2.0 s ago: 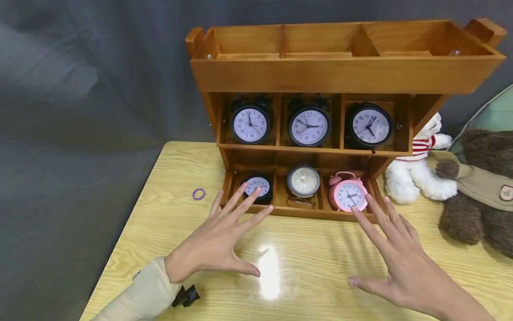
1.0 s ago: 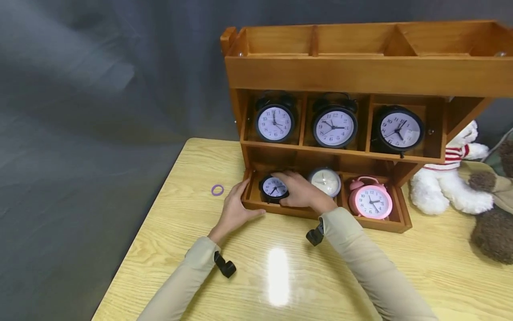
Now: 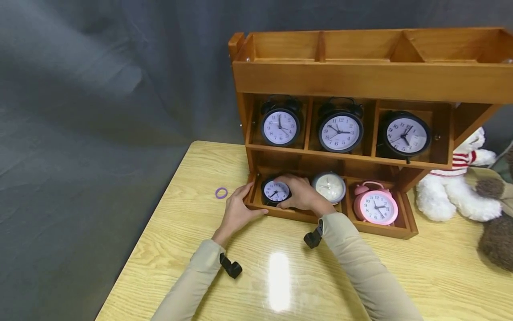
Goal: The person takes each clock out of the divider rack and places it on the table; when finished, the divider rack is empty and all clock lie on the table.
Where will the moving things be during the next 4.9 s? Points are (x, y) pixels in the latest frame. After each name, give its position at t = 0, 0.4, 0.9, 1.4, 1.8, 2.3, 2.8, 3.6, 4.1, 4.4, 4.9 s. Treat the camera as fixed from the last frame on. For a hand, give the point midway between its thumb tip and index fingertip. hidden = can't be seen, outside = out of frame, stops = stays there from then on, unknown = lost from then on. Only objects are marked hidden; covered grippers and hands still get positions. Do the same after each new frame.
small black twin-bell alarm clock: (276, 191) (277, 191) (275, 185) (275, 201) (275, 234) (264, 246) stops
right hand: (282, 194) (282, 193) (280, 188) (279, 206) (278, 237) (269, 250) (266, 250) (285, 238) (327, 201) (332, 196) (329, 193)

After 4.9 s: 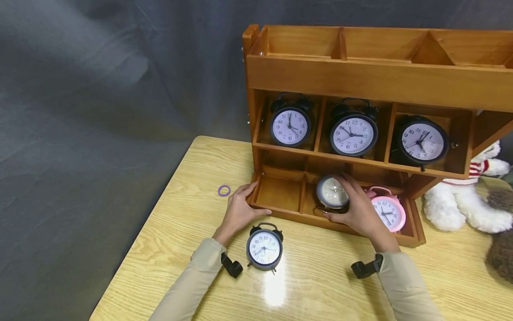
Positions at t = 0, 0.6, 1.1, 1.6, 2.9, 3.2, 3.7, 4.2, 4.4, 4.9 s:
round grey-blue clock with gold stand: (333, 193) (332, 193) (335, 190) (332, 206) (302, 249) stops
right hand: (336, 196) (334, 197) (337, 193) (334, 211) (303, 253) (311, 248) (381, 212) stops

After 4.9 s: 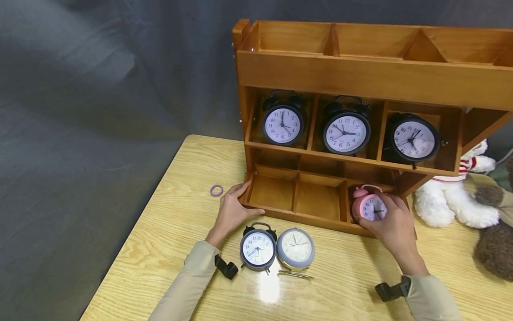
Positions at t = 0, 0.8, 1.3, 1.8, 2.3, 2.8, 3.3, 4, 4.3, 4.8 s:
pink twin-bell alarm clock: (372, 208) (380, 202) (365, 238) (342, 263) stops
large black twin-bell alarm clock: (414, 140) (414, 140) (414, 140) (414, 140) (414, 140) (414, 140) (414, 140) (412, 139) (413, 139) (436, 139)
right hand: (374, 207) (381, 200) (364, 236) (341, 260) (337, 258) (353, 254) (430, 183) (412, 136) (412, 135) (437, 135)

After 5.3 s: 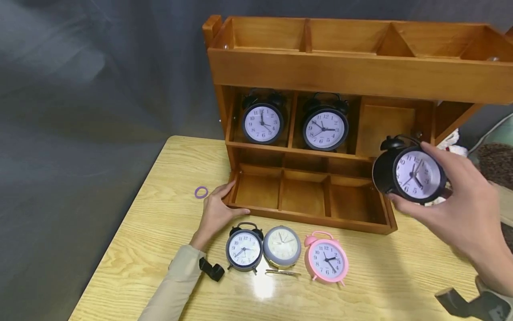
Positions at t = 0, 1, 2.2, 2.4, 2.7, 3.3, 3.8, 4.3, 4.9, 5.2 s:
large black twin-bell alarm clock: (414, 174) (381, 271) (381, 278) stops
large black twin-bell alarm clock: (325, 129) (325, 129) (325, 129) (325, 129) (323, 130) (324, 129) (362, 161) (437, 234) (453, 295) (448, 297)
right hand: (413, 175) (379, 272) (343, 149) (326, 132) (317, 124) (319, 120) (357, 153) (431, 226) (446, 282) (441, 286)

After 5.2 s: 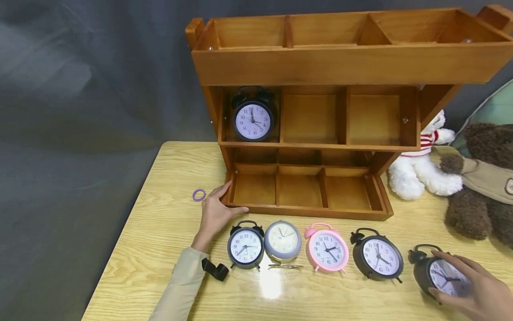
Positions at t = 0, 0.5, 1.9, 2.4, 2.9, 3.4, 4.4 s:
large black twin-bell alarm clock: (253, 121) (253, 121) (252, 120) (255, 120) (310, 145) (380, 185) (459, 219)
right hand: (437, 267) (438, 259) (243, 116) (245, 112) (302, 139) (371, 179) (450, 207)

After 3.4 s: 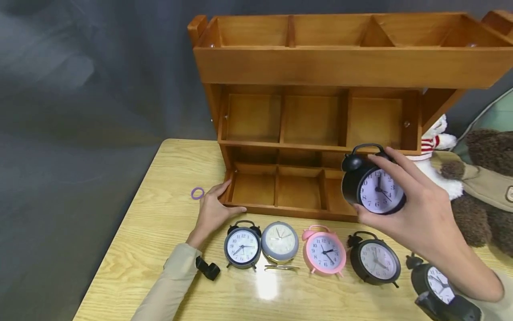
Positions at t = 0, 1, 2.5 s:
large black twin-bell alarm clock: (378, 189) (458, 225) (410, 225)
right hand: (369, 183) (448, 213) (406, 219)

